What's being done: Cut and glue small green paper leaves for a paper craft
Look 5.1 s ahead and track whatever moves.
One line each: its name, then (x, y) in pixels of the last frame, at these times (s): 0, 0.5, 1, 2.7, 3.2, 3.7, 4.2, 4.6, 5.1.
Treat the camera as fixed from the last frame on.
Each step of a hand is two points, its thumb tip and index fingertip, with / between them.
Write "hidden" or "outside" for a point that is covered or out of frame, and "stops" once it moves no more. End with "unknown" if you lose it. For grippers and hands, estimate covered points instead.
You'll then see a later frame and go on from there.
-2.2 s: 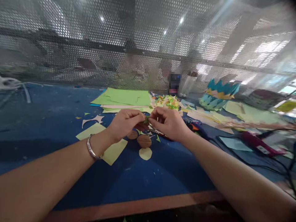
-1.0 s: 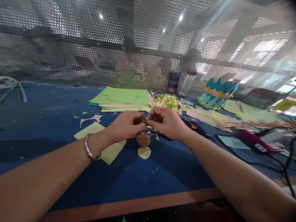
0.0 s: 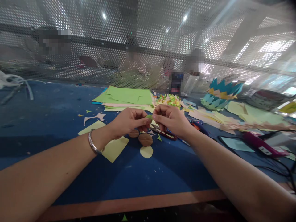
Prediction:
small green paper leaf: (149, 117) (151, 116) (150, 120) (140, 136) stops
pale yellow round paper cutout: (147, 152) (147, 152) (148, 151) (143, 117) (146, 117) (148, 116) stops
left hand: (155, 122)/(148, 125) (152, 147)/(152, 147) (150, 153)/(149, 144) (152, 121)/(148, 118) (149, 117)/(148, 114) (154, 119)/(151, 114) (153, 119)/(150, 117) (150, 120)/(150, 119) (149, 117)/(148, 120)
right hand: (151, 117)/(156, 118) (154, 115)/(157, 117) (152, 120)/(154, 121) (153, 122)/(149, 122) (151, 121)/(150, 123) (152, 119)/(154, 121) stops

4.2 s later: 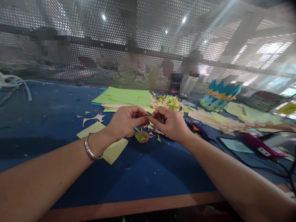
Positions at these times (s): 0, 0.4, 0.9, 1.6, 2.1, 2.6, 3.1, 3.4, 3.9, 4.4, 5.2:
left hand: (152, 120)/(149, 118) (149, 121)/(149, 120) (148, 118)/(147, 121) (146, 126)/(144, 127) (149, 124)/(150, 122) (150, 123)/(147, 123) (147, 121)/(143, 120) (149, 117)/(146, 112) (150, 117)/(145, 116) (148, 114)/(147, 110) (153, 118)/(151, 112)
right hand: (151, 120)/(153, 121) (152, 122)/(152, 123) (152, 121)/(153, 122) (152, 126)/(154, 126) (153, 125)/(157, 126) (153, 126)/(155, 126) (156, 122)/(157, 122) (151, 123)/(150, 120) (151, 121)/(150, 121) (151, 119)/(152, 121) (151, 117)/(154, 117)

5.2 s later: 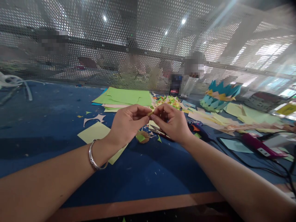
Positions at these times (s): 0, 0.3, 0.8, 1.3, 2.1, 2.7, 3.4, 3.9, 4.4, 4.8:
small green paper leaf: (140, 137) (140, 137) (140, 137) (140, 137) (140, 137) (143, 124) (150, 118) (149, 119) (147, 119) (151, 116)
left hand: (154, 118)/(152, 112) (154, 118)/(152, 113) (155, 118)/(151, 113) (154, 119)/(150, 111) (154, 112)/(151, 120) (139, 129)/(142, 128) (149, 122)/(147, 119) (153, 119)/(148, 116) (151, 116)/(146, 113) (153, 115)/(152, 110)
right hand: (152, 117)/(155, 117) (152, 117)/(154, 118) (152, 116)/(156, 116) (151, 117)/(154, 117) (151, 117)/(156, 117) (153, 118)/(157, 119) (153, 123)/(155, 123) (153, 123)/(154, 123) (151, 119)/(153, 119) (153, 115)/(155, 117)

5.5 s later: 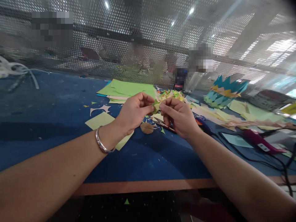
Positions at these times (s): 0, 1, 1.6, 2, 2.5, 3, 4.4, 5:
small green paper leaf: (156, 105) (156, 108) (156, 111) (156, 109) (155, 110) (155, 105) (145, 101) (145, 100)
pale yellow round paper cutout: (157, 108) (156, 111) (156, 113) (156, 112) (155, 112) (154, 109) (145, 105) (144, 104)
blue hot glue gun: (203, 123) (203, 123) (203, 123) (203, 123) (203, 123) (203, 123) hidden (195, 114)
left hand: (156, 108)/(154, 103) (156, 110)/(153, 104) (156, 114)/(152, 103) (157, 113)/(150, 99) (155, 112)/(150, 104) (156, 110)/(151, 105) (146, 102)/(143, 102) (146, 103)/(143, 102)
right hand: (160, 105)/(161, 108) (159, 108)/(162, 110) (156, 111)/(161, 113) (156, 110)/(161, 113) (157, 113)/(159, 113) (159, 108)/(159, 114) (171, 119)/(174, 123) (199, 121)/(203, 125)

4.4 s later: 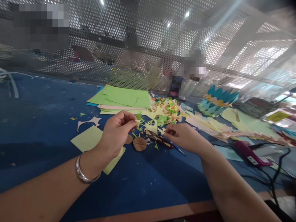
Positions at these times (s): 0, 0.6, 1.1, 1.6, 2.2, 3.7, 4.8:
small green paper leaf: (138, 122) (138, 121) (138, 122) (140, 122) (143, 125) (151, 131) (150, 132)
pale yellow round paper cutout: (138, 124) (138, 122) (138, 123) (140, 124) (144, 127) (151, 134) (150, 134)
blue hot glue gun: hidden (190, 130) (193, 131) (202, 131) (206, 122) (188, 139) (190, 140)
left hand: (139, 121)/(136, 120) (139, 121)/(136, 120) (139, 121)/(137, 120) (141, 122)/(138, 121) (144, 125)/(141, 124) (149, 134)/(148, 133) (148, 132)/(147, 131)
right hand: (166, 135)/(168, 138) (193, 136)/(198, 139) (195, 139)/(199, 135) (202, 136)/(208, 140) (206, 130)/(201, 129) (175, 146)/(178, 156) (178, 145)/(184, 159)

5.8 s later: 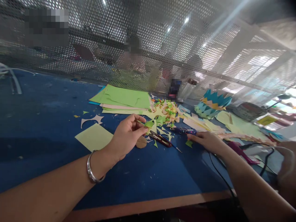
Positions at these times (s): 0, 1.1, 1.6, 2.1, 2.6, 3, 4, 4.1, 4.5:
small green paper leaf: (149, 125) (151, 130) (151, 132) stops
blue hot glue gun: (188, 132) (192, 140) stops
left hand: (149, 127)/(146, 123) (154, 133)/(151, 131) (152, 134)/(149, 135) (152, 132)/(151, 135) (155, 130)/(154, 129) stops
right hand: (187, 136)/(198, 143) (155, 132)/(156, 134) (153, 137)/(154, 137) (155, 135)/(155, 138) (156, 136)/(156, 139) (155, 138)/(155, 139) (153, 138)/(153, 139) stops

